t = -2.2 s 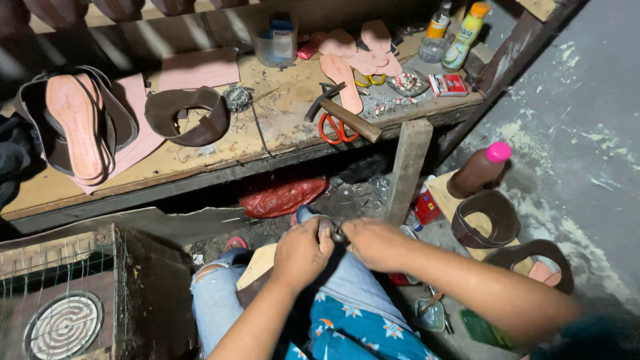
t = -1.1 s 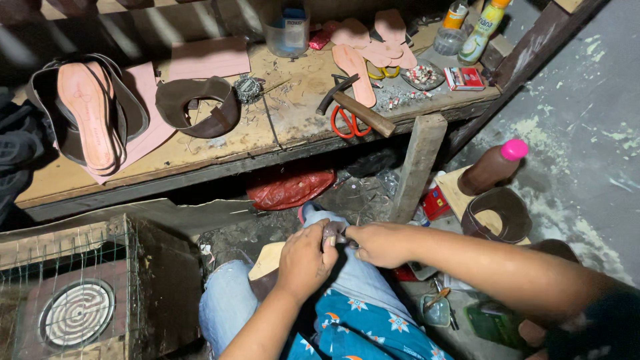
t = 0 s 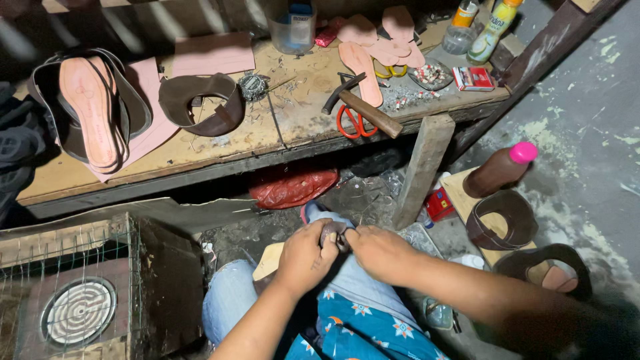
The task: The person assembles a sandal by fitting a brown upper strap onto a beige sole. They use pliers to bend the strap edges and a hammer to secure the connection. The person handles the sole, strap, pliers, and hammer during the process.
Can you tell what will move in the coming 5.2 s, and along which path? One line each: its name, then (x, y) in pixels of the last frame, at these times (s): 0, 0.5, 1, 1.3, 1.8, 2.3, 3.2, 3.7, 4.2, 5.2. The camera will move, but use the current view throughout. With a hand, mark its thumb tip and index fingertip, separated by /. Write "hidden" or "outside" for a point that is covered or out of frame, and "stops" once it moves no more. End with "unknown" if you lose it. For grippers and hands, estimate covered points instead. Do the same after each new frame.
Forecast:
brown sandal on wooden shoe last: (278, 262) (275, 259) (278, 263) (275, 261) (279, 264) (274, 261) (314, 225) (318, 222) (272, 255) (318, 233)
metal pliers with grey handles: (344, 241) (343, 243) (351, 243) (345, 245) (348, 243) (349, 257) (337, 237) (334, 233) (343, 241) (382, 310)
left hand: (332, 238)/(331, 226) (329, 237)/(331, 223) (329, 247)/(329, 225) (327, 243)/(329, 226) (327, 242)/(325, 222) (322, 241)/(325, 220) (311, 237)/(317, 214) (315, 235)/(321, 213) (323, 242)/(326, 222) (334, 239)/(336, 219)
right hand: (354, 254)/(353, 244) (358, 250)/(358, 245) (357, 263)/(355, 254) (355, 263)/(359, 253) (352, 258)/(350, 243) (339, 281)/(356, 277) (339, 255)/(342, 238) (343, 249)/(347, 233) (354, 250)/(358, 242) (367, 127)/(388, 106)

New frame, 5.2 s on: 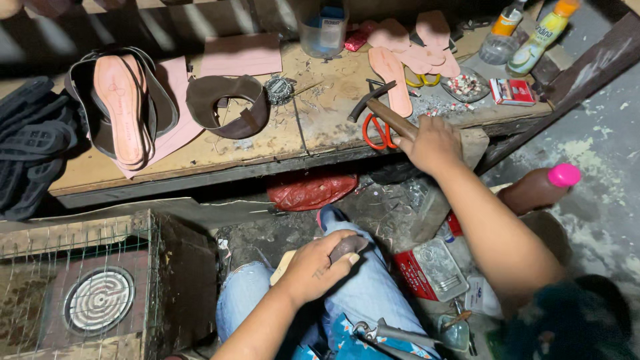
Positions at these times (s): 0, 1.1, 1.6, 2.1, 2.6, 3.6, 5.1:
brown sandal on wooden shoe last: (338, 252) (347, 254) (350, 242) (344, 266) (342, 263) (334, 262) (329, 268)
hammer with wooden handle: (390, 117) (416, 248) (412, 248) (427, 253) (412, 243) (422, 238) (439, 268)
left hand: (355, 260)/(358, 239) (352, 265)/(366, 234) (356, 257)/(353, 222) (350, 269)/(359, 236) (349, 269)/(361, 242) (345, 262)/(344, 232) (340, 269)/(336, 244)
right hand: (395, 141)/(419, 119) (392, 233)/(386, 234) (384, 257)/(380, 240) (401, 250)/(392, 242) (386, 245)/(389, 251) (399, 263)/(399, 224) (404, 260)/(411, 241)

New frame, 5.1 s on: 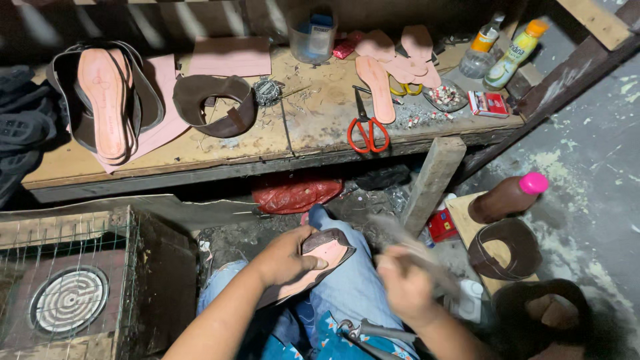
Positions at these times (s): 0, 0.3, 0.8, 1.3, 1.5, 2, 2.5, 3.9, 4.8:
brown sandal on wooden shoe last: (310, 266) (311, 267) (308, 269) (303, 273) (317, 257) (266, 286) (212, 275) (203, 289) (231, 291)
metal pliers with grey handles: (375, 337) (375, 337) (375, 337) (375, 337) (375, 337) (375, 337) (375, 337) (250, 325) (279, 313)
hammer with wooden handle: (412, 260) (441, 274) (451, 245) (367, 264) (396, 256) (385, 251) (347, 151) stops
left hand: (321, 267)/(318, 242) (323, 265)/(321, 243) (321, 269)/(314, 245) (318, 270)/(311, 243) (325, 270)/(316, 244) (329, 282)/(327, 260) (210, 261)/(190, 233) (221, 282)/(207, 264) (235, 294)/(226, 263)
right hand: (382, 256)/(389, 238) (385, 261)/(387, 244) (427, 250)/(418, 236) (354, 276)/(359, 254) (382, 265)/(378, 238) (384, 267)/(388, 243) (355, 162)/(348, 139) (254, 320)/(240, 314) (264, 305)/(258, 295)

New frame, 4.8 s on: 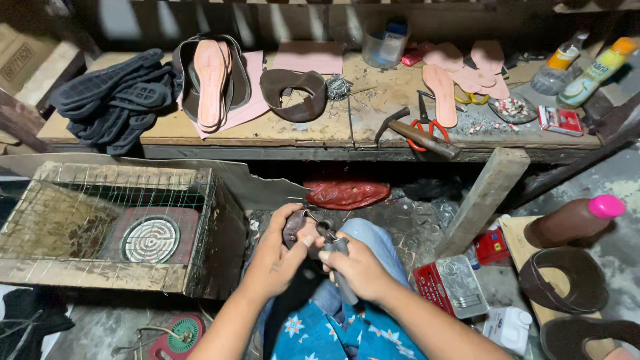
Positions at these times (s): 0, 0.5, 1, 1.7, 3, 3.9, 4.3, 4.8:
brown sandal on wooden shoe last: (300, 232) (319, 249) (336, 250) (334, 237) (343, 221) (340, 224) (351, 224) (343, 223)
metal pliers with grey handles: (336, 260) (350, 279) (373, 279) (359, 229) (363, 231) (359, 238) (370, 234) (354, 238)
left hand: (304, 234)/(299, 208) (320, 259)/(324, 231) (339, 260)/(341, 228) (326, 227)/(321, 201) (341, 213)/(341, 191) (335, 222)/(338, 207) (347, 226)/(347, 208) (338, 213)/(343, 194)
right hand: (322, 253)/(317, 247) (356, 281)/(332, 271) (361, 275)/(365, 273) (359, 248)/(349, 224) (367, 247)/(368, 216) (361, 261)/(360, 226) (375, 254)/(377, 233) (353, 270)/(358, 250)

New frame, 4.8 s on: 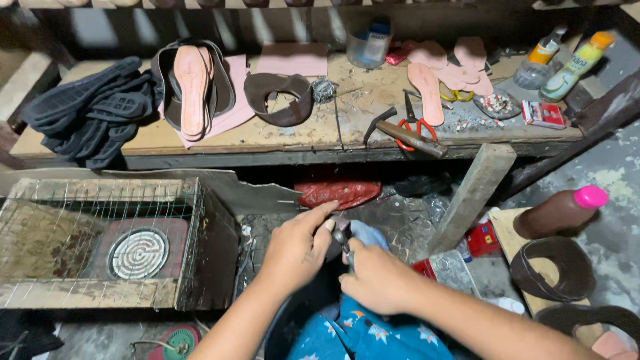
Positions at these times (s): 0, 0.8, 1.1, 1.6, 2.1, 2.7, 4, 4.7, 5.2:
brown sandal on wooden shoe last: (333, 232) (331, 239) (328, 228) (320, 244) (329, 243) (325, 241) (317, 233) (314, 236) (316, 227)
metal pliers with grey handles: (345, 246) (350, 254) (342, 246) (336, 269) (351, 273) (335, 266) (325, 250) (321, 276) (323, 252)
left hand: (328, 222)/(332, 202) (327, 245)/(327, 228) (324, 227)/(324, 214) (317, 232)/(317, 221) (324, 246)/(318, 232) (316, 236)/(316, 219) (308, 225)/(309, 209) (300, 241)/(294, 227) (306, 226)/(303, 209)
right hand: (346, 278)/(350, 257) (354, 275)/(354, 254) (335, 252)/(346, 247) (330, 289)/(335, 288) (348, 283)/(344, 269) (338, 289)/(346, 273) (323, 277)/(336, 260) (320, 280)/(307, 280) (314, 252)/(321, 249)

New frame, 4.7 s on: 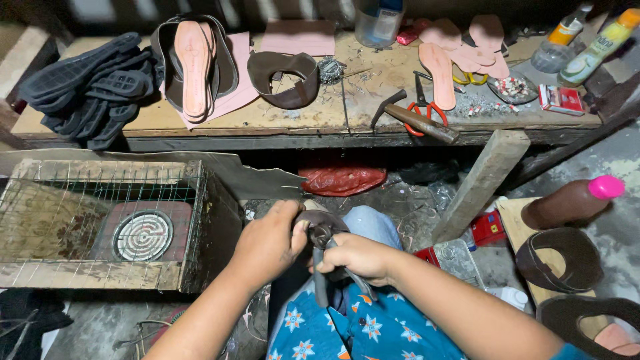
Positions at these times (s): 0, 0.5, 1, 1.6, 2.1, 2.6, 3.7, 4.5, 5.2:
metal pliers with grey handles: (326, 262) (328, 238) (311, 245) (340, 269) (321, 262) (312, 250) (301, 245) (321, 270) (330, 268)
left hand: (304, 226)/(299, 212) (312, 211)/(309, 194) (299, 218)/(295, 209) (298, 226)/(297, 214) (297, 229)/(290, 221) (294, 227)/(283, 221) (281, 234)/(279, 230) (302, 235)/(298, 222) (298, 232)/(291, 225)
right hand: (325, 266)/(312, 265) (319, 238)/(326, 234) (307, 271)/(308, 251) (329, 254)/(312, 260) (322, 263)/(308, 260) (312, 268)/(310, 253) (309, 263)/(315, 252) (319, 269)/(307, 262) (318, 271)/(311, 267)

